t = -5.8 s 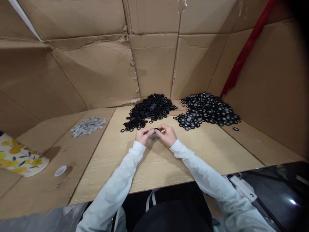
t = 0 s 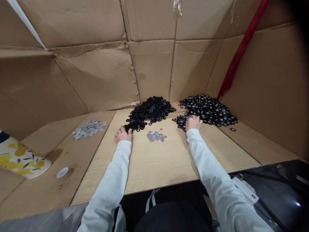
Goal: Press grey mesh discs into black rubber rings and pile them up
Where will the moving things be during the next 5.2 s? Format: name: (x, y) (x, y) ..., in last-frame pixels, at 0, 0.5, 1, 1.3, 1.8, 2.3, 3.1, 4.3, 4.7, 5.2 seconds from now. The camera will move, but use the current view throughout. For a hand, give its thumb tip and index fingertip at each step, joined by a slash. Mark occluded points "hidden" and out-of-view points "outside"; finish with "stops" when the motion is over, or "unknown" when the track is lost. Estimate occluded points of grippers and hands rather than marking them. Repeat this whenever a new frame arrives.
black rubber ring: hidden (131, 130) (147, 132) (149, 134) (151, 134) (150, 134) (152, 134) (154, 132) stops
left hand: (130, 130)/(125, 127) (135, 130)/(135, 130) (150, 133)/(148, 131) (152, 133)/(150, 132) (153, 135)/(151, 133) (153, 132)/(151, 133) (154, 134)/(152, 133) (155, 134)/(153, 133) stops
right hand: (188, 121)/(186, 119) (160, 132)/(157, 129) (154, 135)/(152, 135) (154, 133)/(153, 133) (154, 134)/(152, 133) (152, 135)/(153, 133) (154, 133)/(154, 133) stops

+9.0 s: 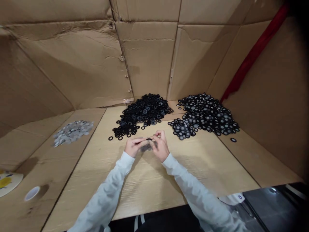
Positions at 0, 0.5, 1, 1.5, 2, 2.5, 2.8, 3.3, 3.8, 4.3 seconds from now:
left hand: (148, 143)/(148, 140) (145, 144)/(146, 141) (149, 146)/(149, 142) (146, 145)/(147, 142) (147, 146)/(148, 143) (144, 142)/(151, 144) (144, 143)/(151, 143) (142, 141)/(141, 137) (123, 139)/(124, 140) (136, 138)/(138, 140)
right hand: (151, 141)/(148, 141) (146, 145)/(146, 143) (148, 143)/(149, 143) (149, 142)/(148, 142) (150, 142)/(149, 142) (147, 142)/(146, 142) (147, 142)/(146, 142) (158, 137)/(155, 135) (184, 131)/(184, 129) (149, 147)/(148, 143)

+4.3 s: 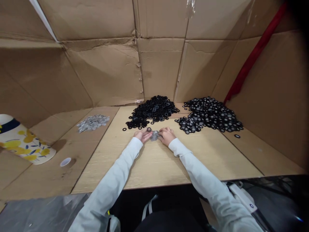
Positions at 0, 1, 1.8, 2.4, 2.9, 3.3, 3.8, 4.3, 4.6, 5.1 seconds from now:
black rubber ring: (149, 130) (149, 124) (154, 127) (156, 127) stops
left hand: (147, 128)/(148, 130) (150, 125)/(148, 123) (154, 128)/(153, 125) (157, 128)/(155, 125) (157, 127)/(155, 126) unknown
right hand: (158, 137)/(157, 135) (155, 128)/(153, 128) (155, 126)/(157, 125) (156, 127)/(157, 126) (156, 127)/(157, 127) (156, 128)/(157, 127) (157, 126)/(158, 125) stops

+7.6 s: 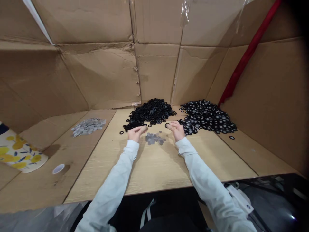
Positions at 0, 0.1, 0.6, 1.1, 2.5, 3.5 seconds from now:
black rubber ring: (168, 126) (162, 127) (156, 131) (155, 129) (158, 128) (158, 128)
left hand: (147, 128)/(147, 127) (152, 130)/(152, 127) (157, 133)/(155, 132) (154, 132)/(154, 129) (158, 130)/(157, 129) (157, 130)/(156, 127)
right hand: (167, 125)/(168, 127) (162, 127)/(163, 129) (156, 131)/(156, 132) (156, 131)/(154, 131) (158, 129)/(158, 130) (158, 129)/(157, 129)

